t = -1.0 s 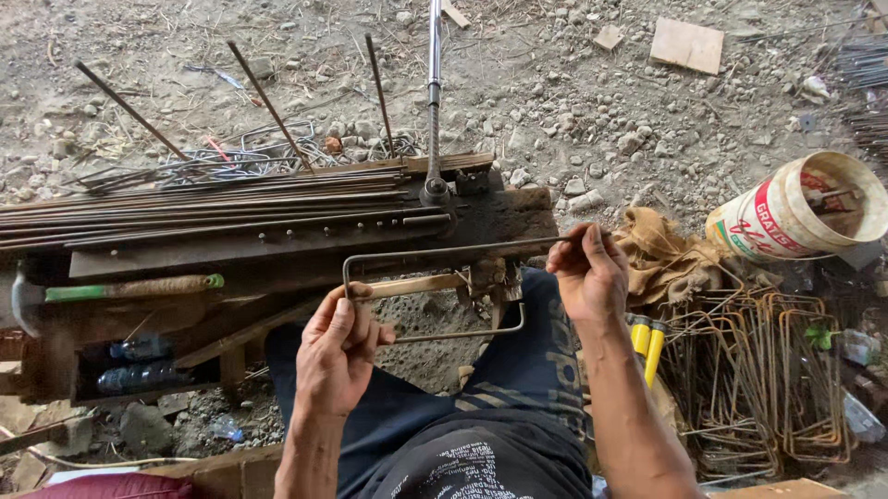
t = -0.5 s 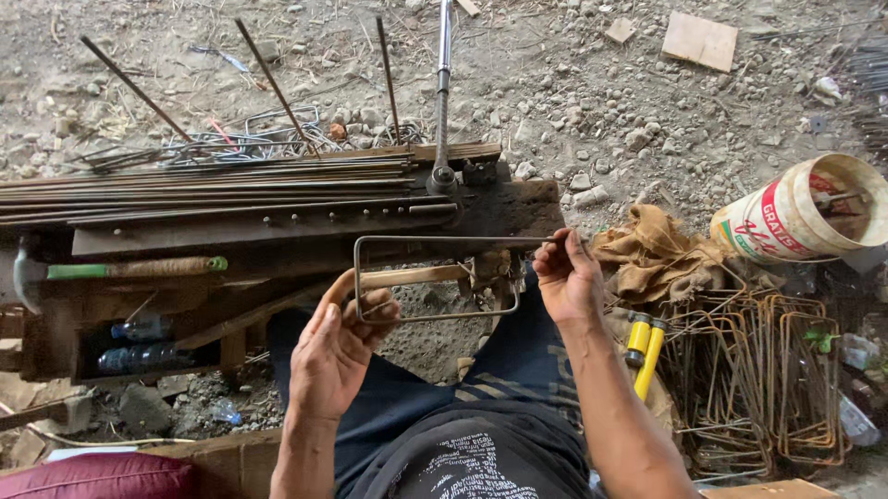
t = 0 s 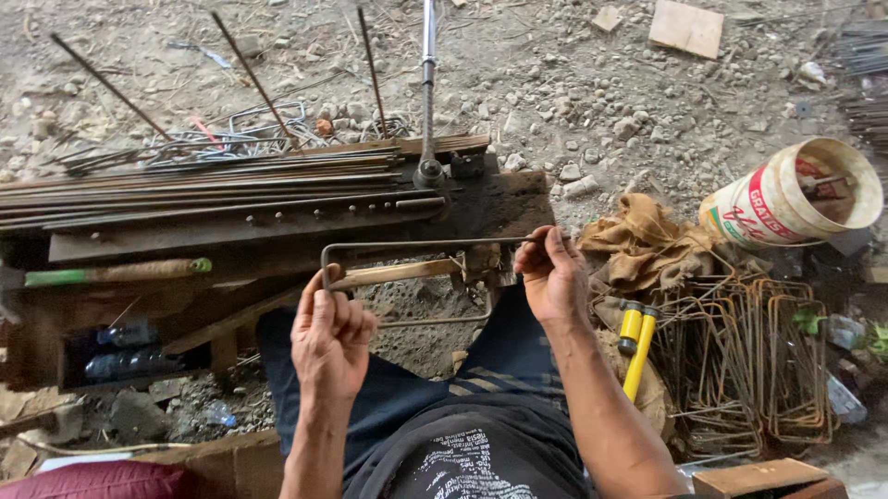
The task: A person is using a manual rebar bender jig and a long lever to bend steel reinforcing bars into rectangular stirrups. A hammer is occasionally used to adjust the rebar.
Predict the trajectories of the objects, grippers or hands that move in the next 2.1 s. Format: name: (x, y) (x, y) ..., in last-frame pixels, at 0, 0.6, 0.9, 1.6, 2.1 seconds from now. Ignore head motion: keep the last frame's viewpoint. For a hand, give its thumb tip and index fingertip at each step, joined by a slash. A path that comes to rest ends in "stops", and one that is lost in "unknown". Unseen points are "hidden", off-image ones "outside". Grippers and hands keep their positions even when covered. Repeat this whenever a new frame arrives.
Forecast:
partly bent rebar stirrup: (413, 244) (402, 210) (394, 199) (393, 196) (392, 206)
left hand: (320, 292)/(326, 263) (319, 267)/(302, 239) (316, 248)/(311, 222) (322, 253)/(315, 222) (318, 258)/(310, 225)
right hand: (555, 229)/(537, 232) (516, 193)/(504, 198) (491, 177)/(481, 184) (465, 141)/(462, 136) (436, 120)/(430, 119)

